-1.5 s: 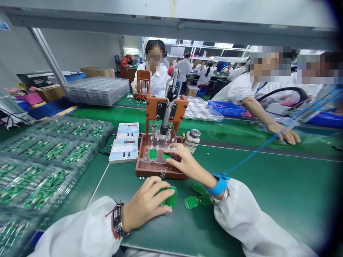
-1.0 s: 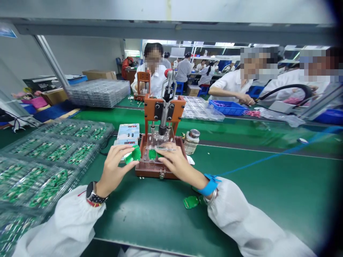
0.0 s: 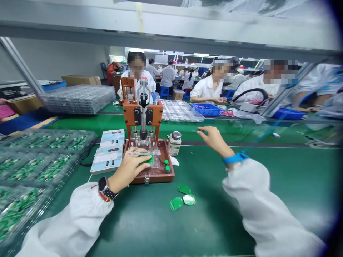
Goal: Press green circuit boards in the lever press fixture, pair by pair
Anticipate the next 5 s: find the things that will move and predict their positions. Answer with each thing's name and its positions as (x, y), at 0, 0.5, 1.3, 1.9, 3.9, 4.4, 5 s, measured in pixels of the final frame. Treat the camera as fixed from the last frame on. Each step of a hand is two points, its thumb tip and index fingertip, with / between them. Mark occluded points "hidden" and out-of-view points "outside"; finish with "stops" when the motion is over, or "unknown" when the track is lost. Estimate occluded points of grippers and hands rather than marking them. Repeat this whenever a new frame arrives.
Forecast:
red-handled press lever: (144, 81) (144, 81) (144, 81) (144, 81) (135, 139) (148, 135) (137, 122)
left hand: (149, 163)/(152, 158) (146, 164)/(148, 154) (137, 162)/(141, 152) (131, 158)/(132, 146) unknown
right hand: (196, 132)/(196, 130) (183, 140)/(179, 139) (149, 165)/(148, 160) (164, 147)/(158, 145) (143, 126)/(134, 144) (146, 130)/(140, 127) (175, 121)/(170, 119)

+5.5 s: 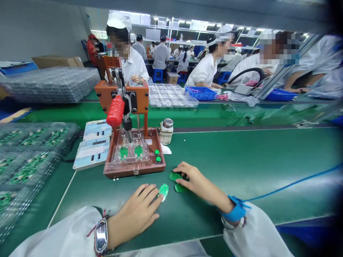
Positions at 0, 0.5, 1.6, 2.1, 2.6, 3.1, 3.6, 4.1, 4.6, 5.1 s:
red-handled press lever: (116, 111) (116, 111) (116, 111) (127, 113) (127, 114) (123, 54) (119, 54) stops
green circuit board: (124, 152) (124, 152) (124, 152) (124, 152) (124, 152) (124, 152) (124, 152) (123, 153) (141, 144) (162, 133)
green circuit board: (163, 191) (159, 195) (143, 198) (142, 197) (143, 197) (141, 200) (122, 199) (86, 168) (87, 157) (125, 155)
green circuit board: (175, 176) (171, 182) (152, 195) (153, 194) (152, 193) (151, 194) (139, 190) (109, 160) (108, 151) (138, 153)
left hand: (157, 213)/(165, 197) (155, 199)/(168, 183) (147, 205)/(151, 176) (149, 202)/(151, 178) (155, 202)/(154, 177) (151, 204)/(154, 180) (139, 200)/(142, 188) (109, 163)/(100, 144) (109, 156)/(110, 144) (138, 156)/(141, 146)
right hand: (176, 179)/(171, 173) (170, 177)/(168, 178) (151, 190)/(150, 188) (99, 137)/(99, 108) (104, 132)/(99, 113) (125, 40)/(131, 46) (136, 159)/(132, 151) (121, 156)/(114, 151) (120, 162)/(115, 157) (193, 106)/(194, 101)

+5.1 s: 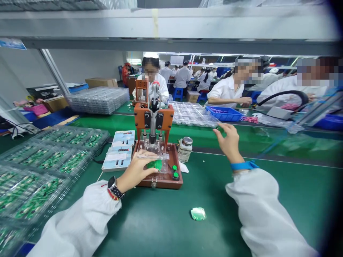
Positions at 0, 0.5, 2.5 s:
red-handled press lever: (155, 86) (155, 86) (152, 132)
green circuit board: (182, 150) (206, 142) (206, 142)
green circuit board: (151, 165) (145, 163) (136, 159)
left hand: (157, 169)/(160, 159) (149, 167)/(150, 155) (124, 162)/(127, 138)
right hand: (215, 128)/(217, 122) (170, 156)/(167, 153) (149, 141)/(138, 143)

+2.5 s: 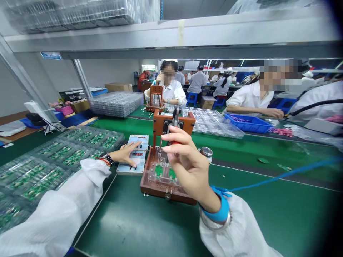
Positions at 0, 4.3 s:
left hand: (137, 167)/(142, 143) outside
right hand: (172, 152)/(163, 154) (167, 155)/(168, 164)

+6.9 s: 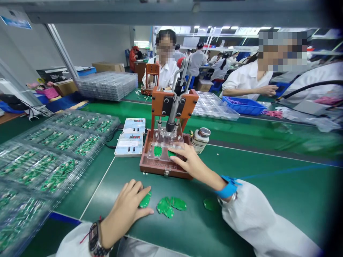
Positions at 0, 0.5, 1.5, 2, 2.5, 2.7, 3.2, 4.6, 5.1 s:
green circuit board: (158, 151) (158, 150) (199, 142) (238, 134) stops
green circuit board: (172, 153) hidden hidden (242, 136) stops
green circuit board: (145, 199) (147, 200) (156, 201) (155, 197) (150, 192) (145, 166) (149, 156) (159, 151) (157, 150)
green circuit board: (163, 206) (163, 206) (163, 206) (163, 206) (163, 202) (178, 175) (173, 153) stops
left hand: (152, 210)/(151, 189) (148, 210)/(156, 192) (158, 205)/(173, 196) (154, 204)/(159, 189) (147, 196)/(157, 176) (146, 171)/(151, 149) (159, 161)/(159, 153) (160, 153)/(163, 149) (160, 152)/(166, 149)
right hand: (173, 156)/(170, 151) (160, 157)/(155, 149) (223, 142)/(222, 136) (217, 148)/(211, 147) (164, 208)/(163, 201) (181, 180)/(171, 170) (171, 156)/(167, 148) (175, 152)/(171, 150) (179, 148)/(174, 144)

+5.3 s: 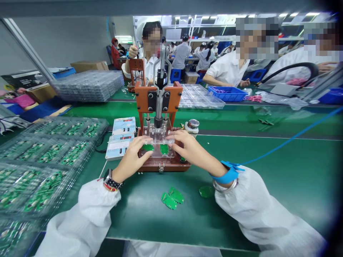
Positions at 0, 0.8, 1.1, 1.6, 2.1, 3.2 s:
red-handled press lever: (160, 51) (160, 51) (159, 53) (159, 45) hidden (160, 117)
left hand: (152, 151)/(154, 141) (150, 151)/(148, 134) (150, 152)/(153, 138) (151, 152)/(151, 138) (152, 153)/(150, 136) (127, 152)/(128, 127)
right hand: (170, 144)/(164, 140) (172, 13)/(166, 47) (153, 45)/(153, 52) (153, 36)/(150, 28) unknown

